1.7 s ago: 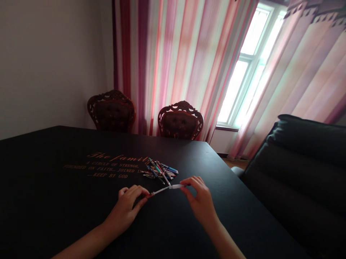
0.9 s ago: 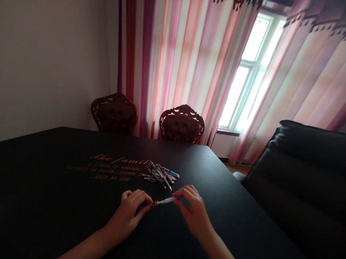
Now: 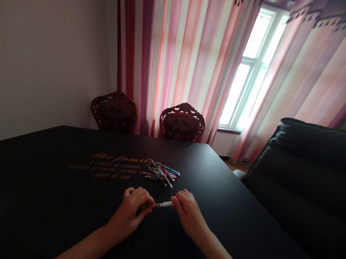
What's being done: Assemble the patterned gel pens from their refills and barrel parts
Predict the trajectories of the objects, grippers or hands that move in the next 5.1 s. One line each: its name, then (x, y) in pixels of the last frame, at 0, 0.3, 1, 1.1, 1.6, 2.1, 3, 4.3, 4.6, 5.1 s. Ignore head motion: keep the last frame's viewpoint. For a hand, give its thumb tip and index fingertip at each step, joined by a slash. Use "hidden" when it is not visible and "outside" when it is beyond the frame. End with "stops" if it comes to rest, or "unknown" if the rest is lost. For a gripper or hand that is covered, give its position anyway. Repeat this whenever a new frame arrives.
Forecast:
red patterned pen barrel with refill: (149, 206) (148, 204) (148, 208) (148, 207) (148, 204) (149, 203) (148, 202) (150, 204) (152, 194) (152, 195)
white pen grip section: (170, 204) (170, 202) (167, 209) (167, 211) (167, 205) (169, 202) (169, 202) (170, 203) (174, 198) (171, 203)
left hand: (151, 208)/(155, 209) (151, 206)/(154, 205) (151, 208)/(154, 210) (151, 207)/(154, 210) (151, 206)/(153, 205) (153, 207)/(155, 203) (151, 204)/(152, 205) (153, 208)/(153, 207) (141, 184)/(154, 190) (143, 187)/(152, 192)
right hand: (173, 198)/(173, 208) (170, 203)/(171, 203) (168, 201)/(170, 218) (169, 199)/(170, 222) (167, 205)/(168, 210) (169, 205)/(169, 205) (169, 204)/(170, 206) (168, 207)/(168, 200) (172, 199)/(173, 200) (170, 204)/(171, 204)

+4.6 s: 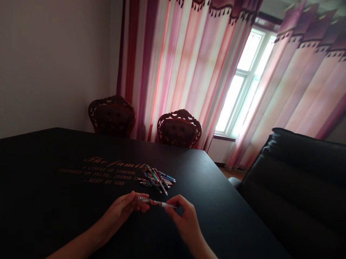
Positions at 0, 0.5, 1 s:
white pen grip section: (169, 206) (166, 211) (163, 214)
left hand: (136, 190)/(149, 197) (138, 194)/(147, 199) (141, 200)/(146, 201)
right hand: (167, 207)/(168, 207) (164, 212)/(166, 212) (162, 215)/(162, 217)

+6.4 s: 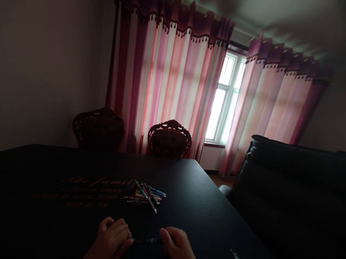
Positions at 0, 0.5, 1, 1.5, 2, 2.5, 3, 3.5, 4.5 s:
blue patterned pen barrel: (138, 241) (137, 238) (133, 235) (134, 234) (134, 233) (134, 234) (133, 234) (130, 231) (135, 233)
black pen grip section: (161, 241) (160, 238) (158, 232) (159, 229) (158, 231) (157, 230) (157, 233) (173, 225) (167, 222)
gel pen refill: hidden hidden hidden hidden hidden hidden hidden (162, 233) (143, 242)
left hand: (134, 242)/(131, 247) (133, 241)/(133, 239) (131, 233)/(126, 246) (131, 234)/(127, 245) (131, 236)/(128, 244) (131, 234)/(128, 241) (130, 233)/(127, 243) (124, 234)/(131, 227) (128, 250)/(131, 248)
right hand: (160, 228)/(165, 251) (162, 224)/(164, 252) (158, 229)/(160, 237) (163, 223)/(160, 240) (162, 224)/(160, 239) (161, 226)/(158, 229) (160, 229)/(159, 231) (173, 220)/(172, 223) (172, 221)/(169, 221)

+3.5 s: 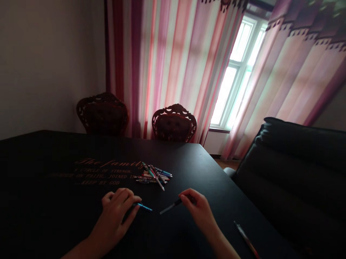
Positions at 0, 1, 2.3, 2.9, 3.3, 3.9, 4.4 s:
black pen grip section: (180, 201) (175, 198) (163, 219) (165, 208) (160, 213) (160, 212) hidden
gel pen refill: (170, 207) (153, 214) stops
left hand: (135, 207)/(141, 202) (140, 219)/(143, 218) (144, 230)/(143, 224) (141, 212)/(142, 210) (141, 213)/(142, 212) (140, 217)/(141, 217) (141, 223)/(143, 227)
right hand: (180, 196)/(179, 199) (179, 198)/(176, 197) (173, 218)/(172, 213) (174, 211)/(172, 209) (169, 217)/(167, 215) (166, 218)/(164, 215) (156, 233)/(152, 223)

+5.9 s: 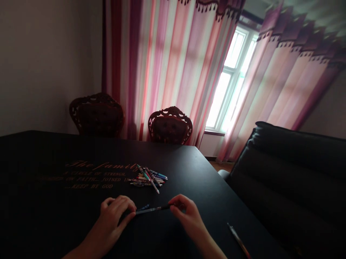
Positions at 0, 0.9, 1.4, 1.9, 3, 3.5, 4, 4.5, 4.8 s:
blue patterned pen barrel: (139, 210) (137, 213) (134, 203) (135, 205) (140, 216) (138, 213) stops
black pen grip section: (168, 206) (170, 199) (177, 197) (173, 203) (163, 215) (162, 213) stops
gel pen refill: (150, 210) (158, 196) (166, 196) (160, 204) hidden hidden hidden hidden hidden
left hand: (134, 214)/(133, 214) (132, 217)/(134, 210) (131, 204)/(133, 203) (132, 207)/(134, 205) (134, 219)/(135, 216) (134, 216)/(134, 213) stops
right hand: (171, 207)/(168, 205) (174, 201)/(173, 199) (180, 198)/(179, 196) (176, 204)/(174, 202) (167, 209)/(168, 223) (166, 208)/(167, 221) (167, 206)/(167, 223) (165, 211)/(166, 221) (165, 209)/(166, 220)

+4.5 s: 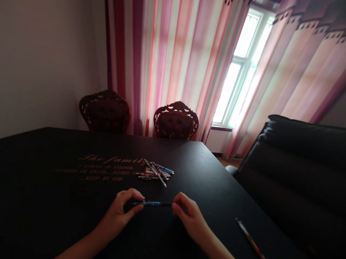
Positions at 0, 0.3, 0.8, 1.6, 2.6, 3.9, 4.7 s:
blue patterned pen barrel: (146, 204) (146, 203) (148, 208) (152, 200) (176, 178) hidden hidden
black pen grip section: (169, 204) (169, 204) (170, 207) (174, 203) (195, 188) hidden hidden
left hand: (143, 205)/(144, 202) (142, 205)/(143, 202) (143, 209)/(144, 208) (141, 200)/(146, 197) (141, 194)/(147, 203) (145, 199)/(149, 209) (141, 199)/(148, 205)
right hand: (172, 203)/(174, 213) (173, 201)/(174, 212) (174, 199)/(175, 218) (173, 204)/(173, 202) (192, 190)/(192, 190) (214, 219)/(213, 218) (170, 176)/(172, 183)

